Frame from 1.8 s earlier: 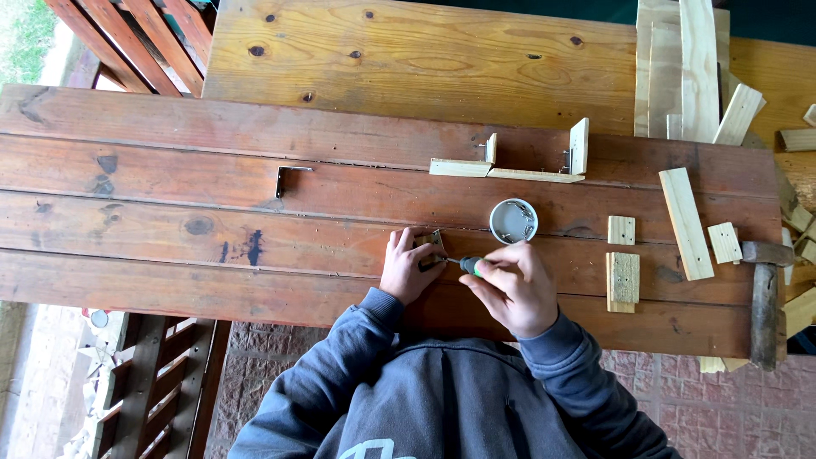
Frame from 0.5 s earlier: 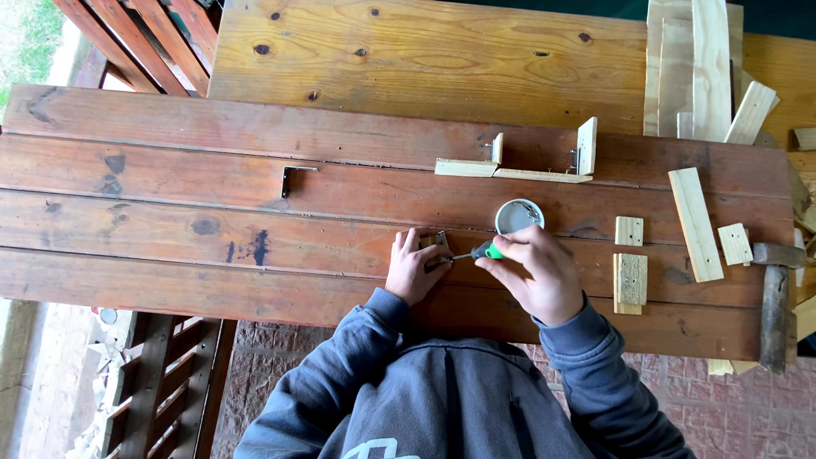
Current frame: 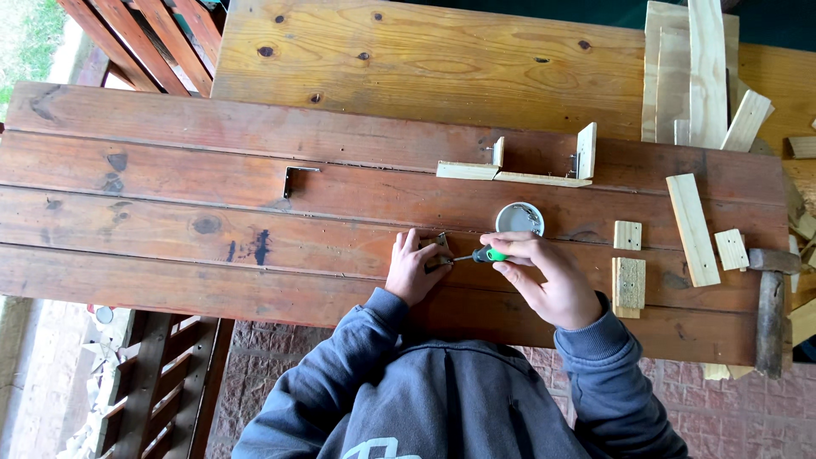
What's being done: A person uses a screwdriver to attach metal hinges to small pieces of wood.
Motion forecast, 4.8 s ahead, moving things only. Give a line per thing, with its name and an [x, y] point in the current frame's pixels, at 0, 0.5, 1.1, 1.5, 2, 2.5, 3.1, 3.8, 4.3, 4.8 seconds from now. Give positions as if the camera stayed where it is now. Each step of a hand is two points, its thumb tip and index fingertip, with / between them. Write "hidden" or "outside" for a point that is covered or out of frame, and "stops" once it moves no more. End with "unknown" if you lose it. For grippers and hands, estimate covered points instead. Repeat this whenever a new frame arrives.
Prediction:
green and black screwdriver: [477, 255] [484, 250] [482, 246] [473, 252] [482, 253] [519, 251] [500, 258] [504, 241] stops
rectangular wood piece with drilled holes: [630, 283] [630, 283] [630, 283] [630, 283] [630, 283] [630, 283] [630, 283] [642, 279] [645, 283] [608, 258]
left hand: [450, 268]/[450, 255] [450, 269]/[451, 256] [450, 268]/[450, 256] [450, 268]/[450, 255] [451, 269]/[450, 256] [451, 270]/[442, 252] [451, 270]/[446, 256] [451, 271]/[437, 248] [450, 273]/[438, 234] [445, 271]/[436, 231]
right hand: [493, 267]/[486, 245] [483, 255]/[502, 238] [492, 249]/[505, 235] [484, 255]/[486, 240] [477, 255]/[503, 246] [539, 253]/[563, 236] [511, 283]/[528, 283] [625, 286]/[649, 280] [625, 293]/[657, 292] [591, 279]/[623, 259]

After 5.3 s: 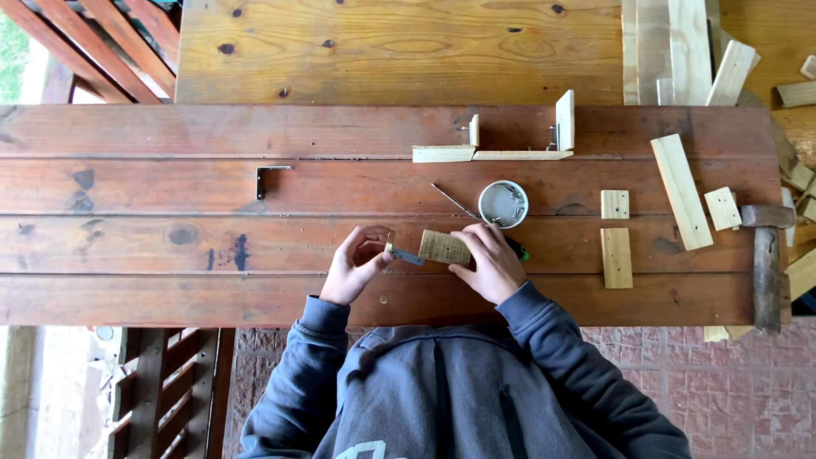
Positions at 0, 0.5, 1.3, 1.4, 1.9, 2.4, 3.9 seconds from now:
small wood block with metal bracket: [393, 246] [392, 234] [400, 233] [401, 233] [401, 232] [406, 229] [416, 219]
rectangular wood piece with drilled holes: [444, 249] [422, 251] [417, 251] [418, 252] [419, 251] [419, 250] [420, 242]
left hand: [394, 261]/[385, 231] [398, 231]/[392, 220] [405, 228]/[401, 226] [405, 230]/[400, 226] [407, 228]/[399, 225] [401, 231]/[404, 228] [400, 234]/[396, 215]
right hand: [456, 265]/[453, 233] [438, 263]/[436, 240] [429, 278]/[428, 264] [429, 278]/[427, 266] [427, 280]/[428, 265] [423, 281]/[425, 270] [423, 274]/[426, 270]

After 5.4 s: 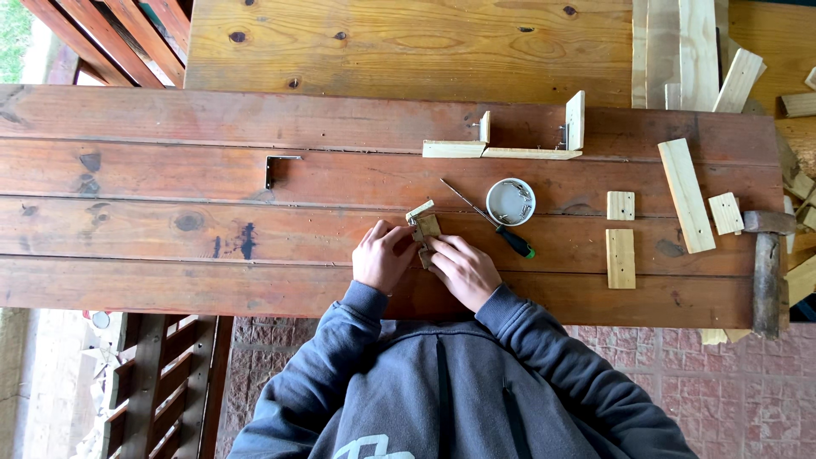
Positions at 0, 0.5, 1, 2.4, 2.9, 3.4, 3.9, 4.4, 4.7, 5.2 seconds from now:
green and black screwdriver: [491, 221] [491, 221] [491, 221] [491, 221] [491, 221] [491, 221] [498, 212] [454, 213] [444, 215] [443, 214]
right hand: [430, 267]/[434, 263] [509, 205]/[511, 204] [520, 203]/[524, 202] [419, 230]/[420, 233] [422, 240]/[419, 238] [455, 232]/[450, 225] [523, 240]/[528, 223] [470, 217]/[479, 185] [443, 220]/[460, 194] [441, 218]/[460, 193]

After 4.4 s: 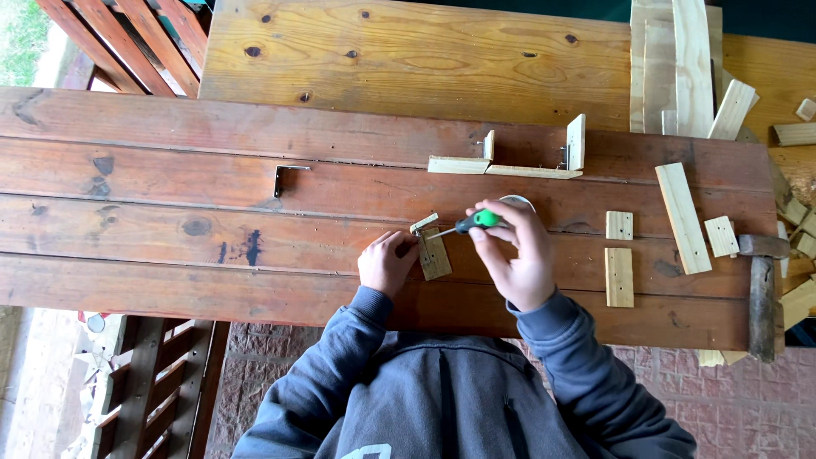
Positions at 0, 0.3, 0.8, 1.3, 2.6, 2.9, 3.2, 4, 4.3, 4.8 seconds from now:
green and black screwdriver: [463, 226] [453, 228] [452, 227] [451, 227] [423, 229] [428, 222] [421, 230] [427, 234] stops
right hand: [479, 230]/[489, 199] [453, 232]/[470, 207] [451, 230]/[469, 206] [443, 228]/[467, 206] [424, 233]/[417, 212] [428, 228]/[431, 209] [423, 238]/[421, 222] [426, 239]/[430, 229] [421, 242]/[418, 233] [425, 242]/[428, 230]

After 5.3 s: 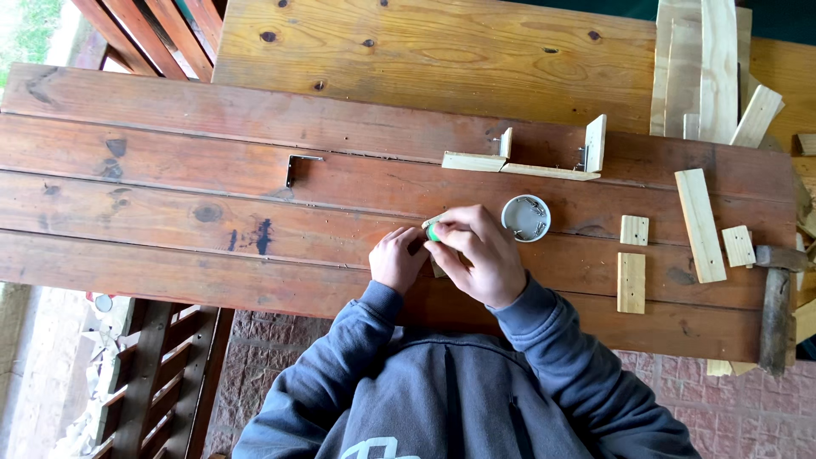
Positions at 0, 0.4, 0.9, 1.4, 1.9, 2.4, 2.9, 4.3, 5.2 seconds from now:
green and black screwdriver: [432, 232] [437, 226] [441, 214] [449, 225] [453, 192] [448, 199] [448, 187] [539, 254] [515, 241]
rectangular wood piece with drilled holes: [439, 265] [438, 263] [438, 263] [441, 260] [435, 265] [443, 262] [438, 269] [445, 250] [446, 249]
right hand: [430, 241]/[431, 227] [435, 241]/[428, 229] [433, 239]/[431, 226] [428, 241]/[419, 226] [422, 231]/[425, 218] [438, 235]/[433, 217] [431, 244]/[429, 230] [510, 280]/[515, 271] [502, 226]/[499, 224]

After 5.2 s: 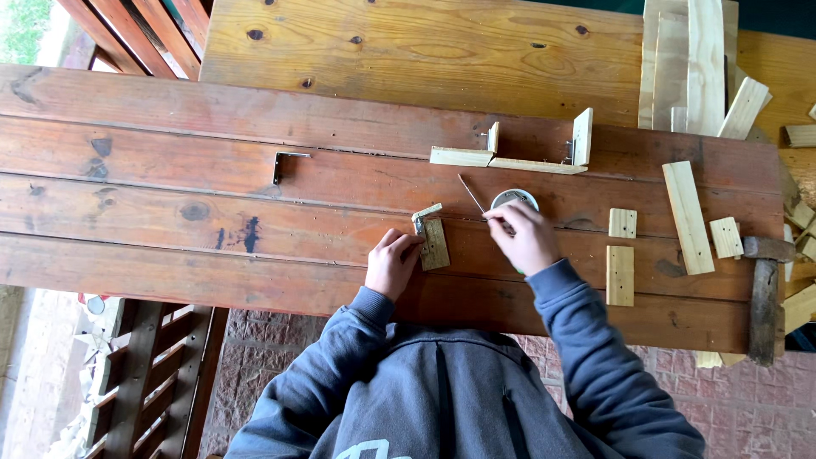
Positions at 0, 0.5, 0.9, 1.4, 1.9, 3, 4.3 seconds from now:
green and black screwdriver: [479, 205] [479, 205] [479, 205] [479, 205] [479, 205] [470, 227] [411, 232]
right hand: [489, 219]/[485, 217] [428, 248]/[429, 251] [432, 251]/[430, 256] [434, 250]/[430, 254] [431, 251]/[427, 246] [492, 233]/[517, 203] [430, 246]/[417, 221]

